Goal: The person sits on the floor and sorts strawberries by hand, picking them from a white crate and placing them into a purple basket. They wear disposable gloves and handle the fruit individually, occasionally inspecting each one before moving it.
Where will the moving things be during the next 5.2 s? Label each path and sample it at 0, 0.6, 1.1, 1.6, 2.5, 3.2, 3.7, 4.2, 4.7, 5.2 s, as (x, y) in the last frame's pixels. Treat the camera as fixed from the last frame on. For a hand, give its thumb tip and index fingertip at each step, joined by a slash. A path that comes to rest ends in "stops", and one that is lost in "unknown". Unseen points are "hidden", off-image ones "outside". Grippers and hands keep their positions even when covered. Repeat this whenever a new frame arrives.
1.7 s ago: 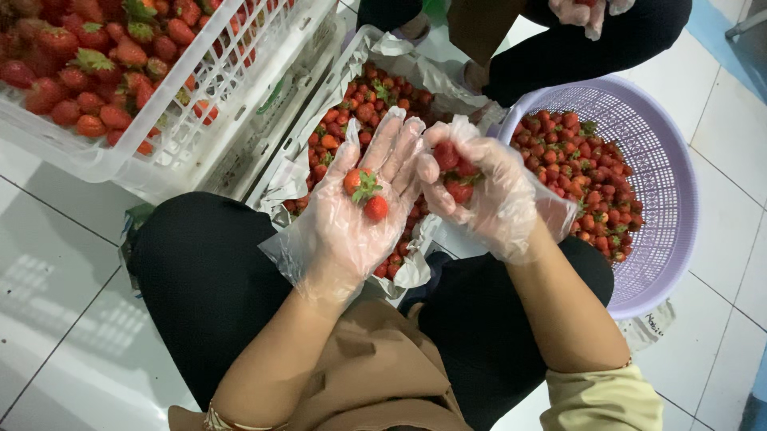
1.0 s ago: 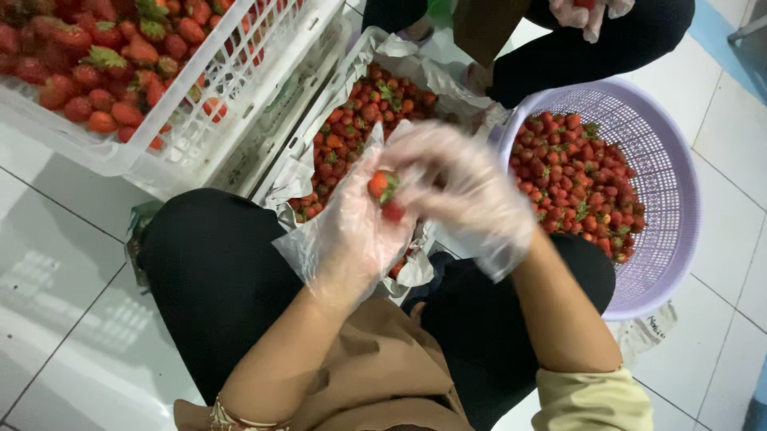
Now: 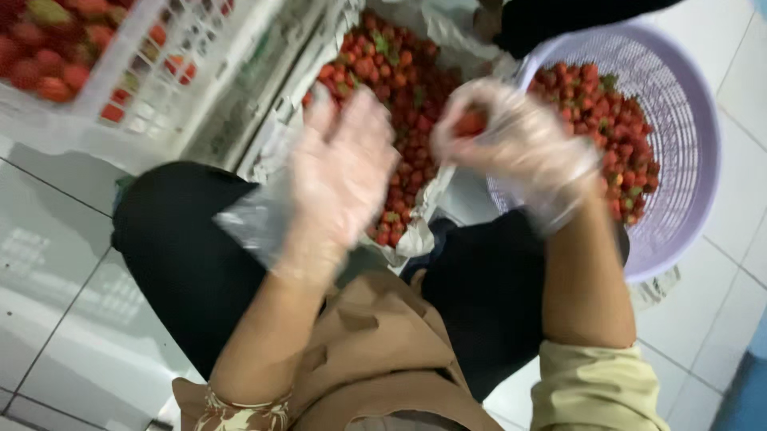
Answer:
handful of strawberries: hidden hidden hidden hidden hidden (373, 147) (382, 161) (367, 163) stops
red strawberry: hidden hidden hidden hidden hidden hidden hidden (433, 127) (471, 114) (452, 112)
left hand: (313, 106)/(365, 95) (204, 90)/(269, 42) (220, 85)/(275, 33) (231, 80)/(281, 29) (257, 84)/(293, 47) (341, 102)/(365, 72) (361, 113)/(393, 75) (340, 104)/(391, 70) (340, 107)/(395, 79) (340, 113)/(376, 76)
right hand: (439, 155)/(444, 138) (359, 208)/(336, 191) (335, 213)/(329, 196) (363, 216)/(335, 215) (378, 195)/(366, 190) (412, 117)/(373, 122) (410, 157)/(411, 137) (441, 90)/(413, 103) (498, 54)/(469, 109) (446, 59)/(421, 100)

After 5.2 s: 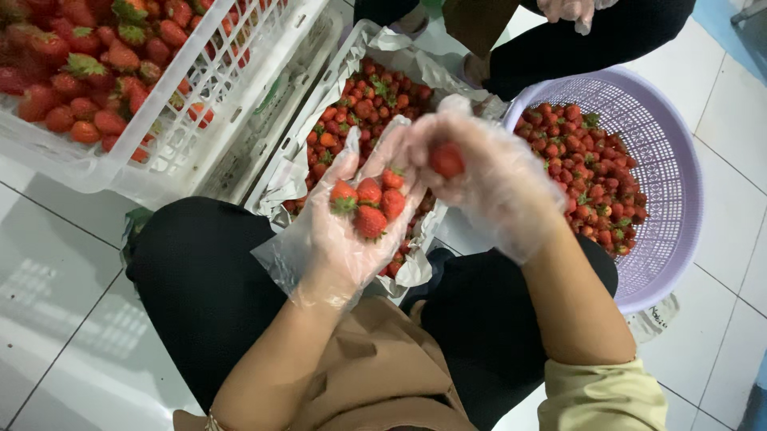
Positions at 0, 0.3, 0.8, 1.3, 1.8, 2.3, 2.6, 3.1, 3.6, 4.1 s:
red strawberry: (446, 159) (433, 142) (447, 141) (458, 154) (458, 167) (458, 180) (463, 187) (471, 199) (458, 202) hidden
left hand: (347, 157)/(379, 125) (345, 154)/(384, 128) (345, 151)/(397, 124) (347, 155)/(395, 130) (348, 152)/(396, 133) (335, 150)/(387, 123) (343, 152)/(398, 121) (333, 152)/(383, 121) (332, 150)/(383, 122) (361, 168)/(398, 148)
right hand: (440, 117)/(419, 148) (455, 134)/(415, 120) (474, 115)/(426, 119) (465, 117)/(434, 130) (395, 184)/(401, 176) (446, 145)/(427, 154) (397, 221)/(394, 192) (457, 143)/(424, 176) (466, 151)/(418, 161) (380, 194)/(399, 173)

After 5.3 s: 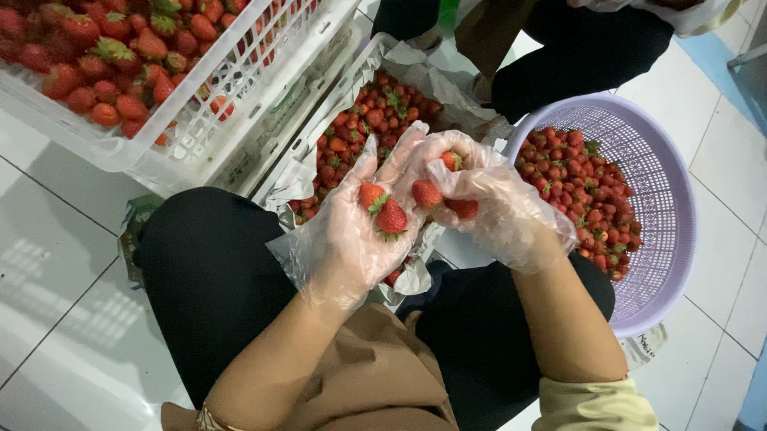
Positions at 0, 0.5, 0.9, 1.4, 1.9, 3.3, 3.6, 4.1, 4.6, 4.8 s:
handful of strawberries: (383, 207) (393, 199) (420, 183) (428, 168) (414, 167) hidden hidden hidden hidden hidden
left hand: (367, 153)/(417, 129) (347, 148)/(397, 127) (351, 146)/(398, 123) (387, 157)/(395, 129) (369, 159)/(390, 132) (236, 132)/(266, 103) (255, 133)/(279, 110) (268, 133)/(289, 109) (267, 138)/(286, 120) (266, 140)/(287, 121)
right hand: (440, 169)/(430, 162) (385, 203)/(404, 181) (448, 158)/(435, 156) (445, 143)/(427, 156) (444, 144)/(437, 144) (338, 212)/(353, 174) (346, 210)/(358, 178) (357, 214)/(362, 183) (359, 226)/(358, 198) (356, 227)/(358, 198)

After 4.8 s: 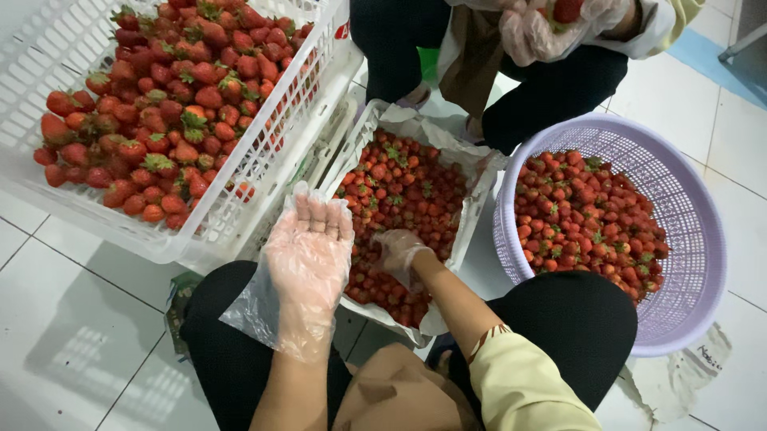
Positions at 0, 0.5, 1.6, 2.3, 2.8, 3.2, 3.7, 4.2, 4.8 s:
left hand: (288, 209)/(302, 192) (292, 207)/(305, 198) (292, 205)/(305, 197) (360, 211)/(380, 191) (356, 206)/(374, 190) (349, 199)/(361, 187) (369, 206)/(382, 187) stops
right hand: (377, 268)/(376, 242) (376, 276)/(376, 248) (378, 272)/(383, 256) (363, 248)/(368, 220) (381, 243)/(367, 244) (446, 200)/(418, 216) (412, 226)/(394, 211) (450, 173)/(445, 171) (423, 193)/(414, 203)

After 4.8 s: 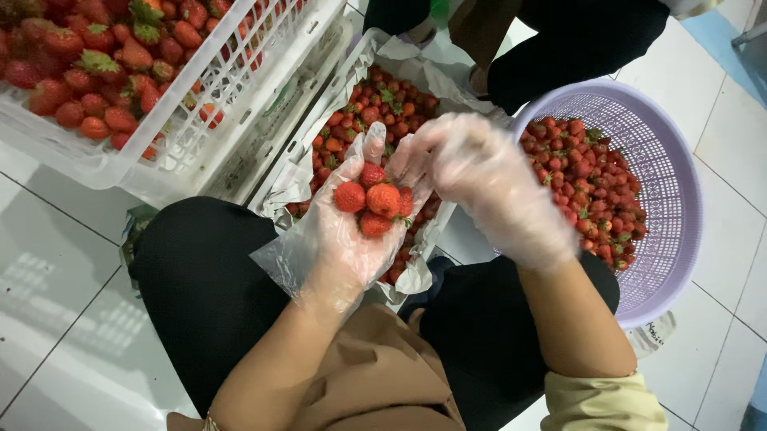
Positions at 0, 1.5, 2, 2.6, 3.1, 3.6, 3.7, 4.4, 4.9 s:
handful of strawberries: (374, 200) (357, 197) (351, 197) (351, 201) (366, 203) stops
red strawberry: hidden (419, 180) (450, 193) hidden hidden hidden hidden hidden hidden
left hand: (351, 161)/(371, 144) (343, 161)/(362, 132) (336, 157)/(355, 135) (337, 162)/(355, 136) (352, 178)/(375, 156) (347, 162)/(374, 138) (344, 157)/(376, 127) (340, 154)/(382, 126) (342, 151)/(384, 126)
right hand: (432, 151)/(416, 163) (377, 199)/(402, 167) (445, 145)/(415, 147) (527, 188)/(538, 169) (400, 191)/(404, 152) (429, 130)/(409, 133) (445, 115)/(415, 119) (461, 110)/(416, 117) (490, 125)/(444, 123)

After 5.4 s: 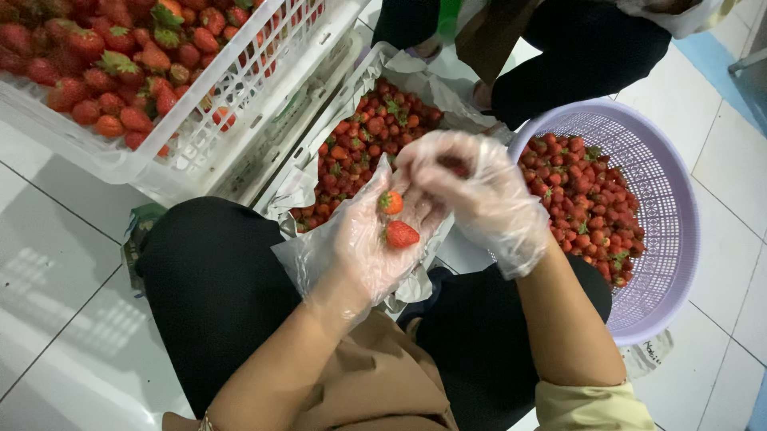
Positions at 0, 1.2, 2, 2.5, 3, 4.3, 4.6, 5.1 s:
handful of strawberries: (397, 220) (397, 179) (422, 200) hidden hidden hidden hidden hidden
left hand: (379, 167)/(410, 162) (354, 161)/(387, 135) (375, 182)/(349, 177) (197, 167)/(222, 111) (178, 160)/(207, 98) (256, 154)/(296, 121) (258, 155)/(297, 120) (264, 156)/(298, 121)
right hand: (411, 174)/(405, 165) (437, 158)/(418, 181) (407, 170)/(399, 177) (555, 180)/(582, 186) (310, 198)/(320, 149) (320, 197)/(329, 167) (321, 202)/(325, 172) (302, 201)/(317, 178)

